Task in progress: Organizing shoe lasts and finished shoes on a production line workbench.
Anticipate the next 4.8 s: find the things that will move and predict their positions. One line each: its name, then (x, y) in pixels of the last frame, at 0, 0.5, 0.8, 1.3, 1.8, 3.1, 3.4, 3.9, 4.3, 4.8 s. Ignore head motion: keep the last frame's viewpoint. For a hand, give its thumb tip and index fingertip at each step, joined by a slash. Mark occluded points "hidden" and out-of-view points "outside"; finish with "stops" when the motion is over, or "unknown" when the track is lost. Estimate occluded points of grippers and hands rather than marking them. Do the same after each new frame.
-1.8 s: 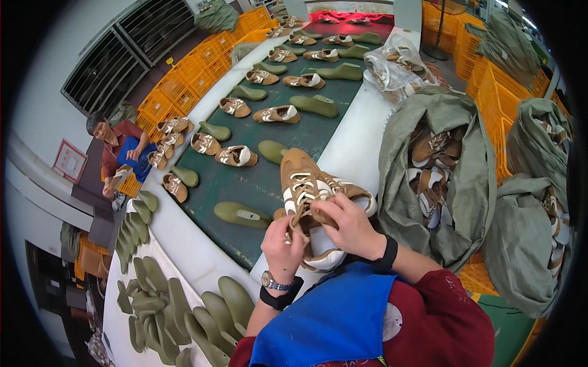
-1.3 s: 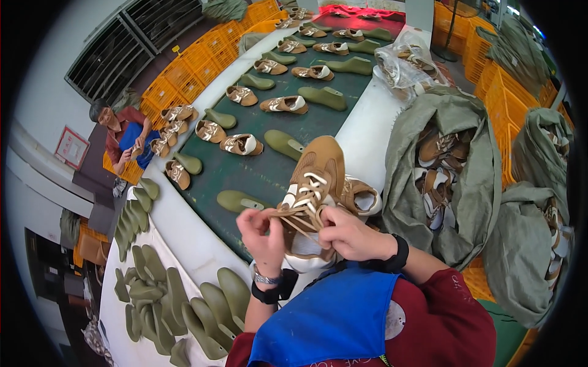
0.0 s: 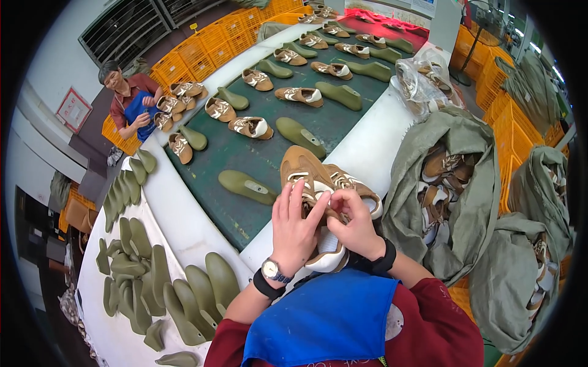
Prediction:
brown and white sneaker: (311, 197) (315, 197) (289, 205) (210, 191) (213, 174) stops
green shoe last: (248, 187) (248, 187) (248, 187) (248, 187) (247, 180) (261, 164) stops
green shoe last: (223, 280) (223, 280) (223, 280) (223, 280) (223, 280) (223, 280) (237, 274) (238, 269) stops
green shoe last: (202, 292) (202, 292) (202, 292) (202, 292) (202, 292) (210, 291) (222, 288) stops
green shoe last: (179, 359) (179, 359) (179, 359) (179, 359) (179, 359) (179, 359) (179, 359) (179, 359) (171, 359) (164, 346)
left hand: (314, 226)/(321, 194) (303, 222)/(273, 187) (282, 234)/(286, 222) (202, 198)/(206, 204) (271, 185)/(257, 173) (227, 309)/(211, 306) (241, 308)/(229, 303) (193, 313)/(182, 314) (187, 343)/(177, 358) (171, 345)/(159, 346)
right hand: (333, 216)/(333, 199) (336, 205)/(337, 192) (313, 215)/(312, 195) (384, 192)/(384, 184) (386, 198)/(385, 191) (250, 290)/(240, 285) (242, 292)/(229, 277) (246, 289)/(235, 278) stops

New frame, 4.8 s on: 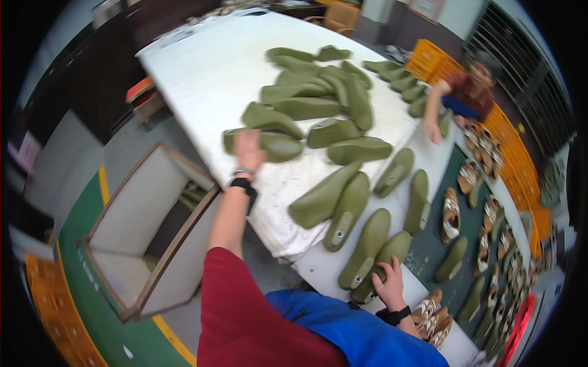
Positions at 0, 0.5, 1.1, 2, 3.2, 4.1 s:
green shoe last: (265, 145) (264, 150) (305, 182) (311, 190) hidden (321, 180)
left hand: (260, 150)/(257, 133) (242, 155)/(235, 140) (301, 183)/(288, 176) (296, 210)/(289, 197) (383, 336)/(398, 334) (401, 348)/(416, 340)
right hand: (374, 276)/(381, 266) (366, 275)/(373, 265) (367, 271)/(373, 263) (365, 278)/(383, 261) outside outside

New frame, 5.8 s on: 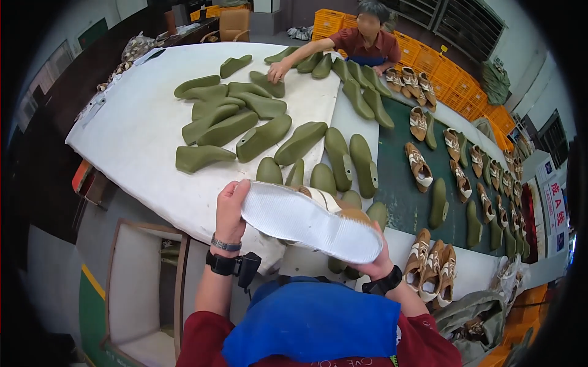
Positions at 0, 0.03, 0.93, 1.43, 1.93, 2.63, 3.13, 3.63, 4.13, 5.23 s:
brown and white sneaker: (311, 220) (310, 222) (344, 100) stops
left hand: (249, 184)/(252, 183) (249, 183)/(254, 186) (234, 298)/(228, 296) (250, 333)/(248, 333) (222, 309)/(219, 307) (212, 280)/(206, 270) (141, 268)/(137, 244) (70, 316)/(53, 293) (70, 317)/(54, 301) (203, 171)/(203, 146)
right hand: (376, 222)/(348, 223) (376, 227)/(348, 227) (336, 159)/(330, 148) (321, 212)/(320, 203) (341, 206)/(334, 187) (350, 212)/(337, 187) (360, 202)/(349, 178) (358, 203)/(347, 180) (346, 211)/(335, 186) (324, 203)/(333, 180)

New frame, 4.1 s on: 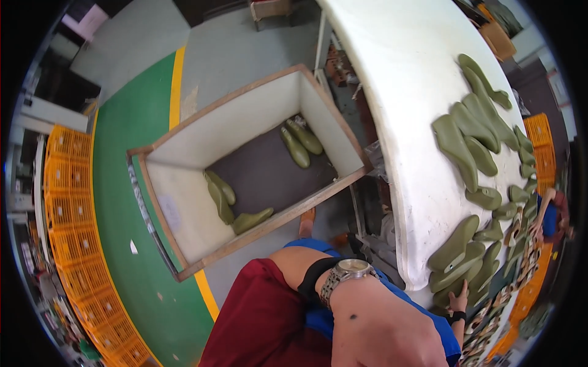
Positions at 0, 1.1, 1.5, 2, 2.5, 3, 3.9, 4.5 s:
green shoe last: (455, 150) (447, 149) (451, 156) (446, 161) (467, 171) (478, 203) (475, 207) (475, 207)
green shoe last: (490, 232) (490, 232) (492, 235) (491, 253) (483, 225) (490, 238) stops
green shoe last: (483, 197) (483, 197) (483, 197) (483, 197) (483, 197) (493, 207) (491, 214) (491, 214)
green shoe last: (481, 156) (481, 156) (481, 156) (481, 156) (481, 156) (481, 156) (477, 171) (466, 190)
green shoe last: (473, 127) (473, 127) (473, 127) (473, 127) (473, 127) (473, 127) (473, 127) (466, 165)
right hand: (453, 295)/(468, 277) (464, 289)/(479, 284) (474, 232)/(486, 229) (506, 268)/(509, 266) (474, 228)/(481, 223) (493, 209)/(501, 205) (494, 186)/(495, 178) (470, 182)/(472, 183)

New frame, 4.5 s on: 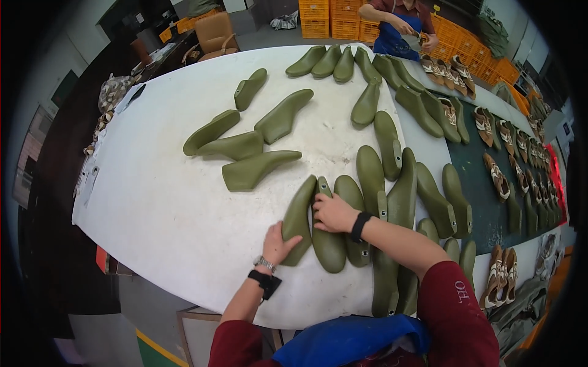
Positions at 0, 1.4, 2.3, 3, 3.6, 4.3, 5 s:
green shoe last: (468, 261) (468, 261) (468, 261) (468, 261) (468, 261) (468, 261) (500, 228)
green shoe last: (327, 229) (346, 256) stops
green shoe last: (299, 220) (319, 282) stops
green shoe last: (259, 169) (304, 241) (291, 247) stops
left hand: (300, 239)/(282, 223) (308, 252)/(297, 227) (289, 270)/(276, 244) (425, 340)/(444, 325) (451, 311)/(466, 293) (458, 305)/(468, 283) (493, 230)/(488, 212)
right hand: (318, 228)/(322, 219) (413, 316)/(409, 308) outside outside (467, 359)/(466, 354) (482, 324)/(481, 320) (487, 334)/(485, 333)

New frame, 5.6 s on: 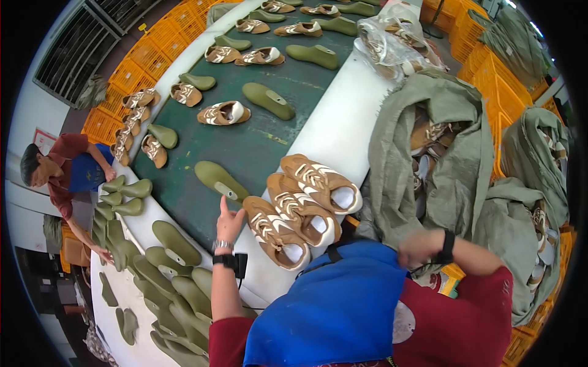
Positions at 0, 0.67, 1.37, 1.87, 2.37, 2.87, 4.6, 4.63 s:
brown and white sneaker: (275, 232) (273, 191) (267, 242) (273, 245) (271, 247) (265, 261) (195, 181) (193, 182)
left hand: (242, 212)/(222, 197) (286, 231)/(262, 211) (261, 266)/(259, 251) (259, 271)/(253, 258) (272, 290)/(277, 288) (274, 281)/(264, 268) (234, 298)/(222, 296) (234, 298)/(221, 296)
right hand: (403, 263)/(406, 260) (306, 257)/(305, 248) (282, 258)/(270, 253) (294, 268)/(289, 270) (301, 245)/(294, 238) (308, 301)/(304, 287) (216, 187)/(207, 187) (216, 188)/(207, 188)

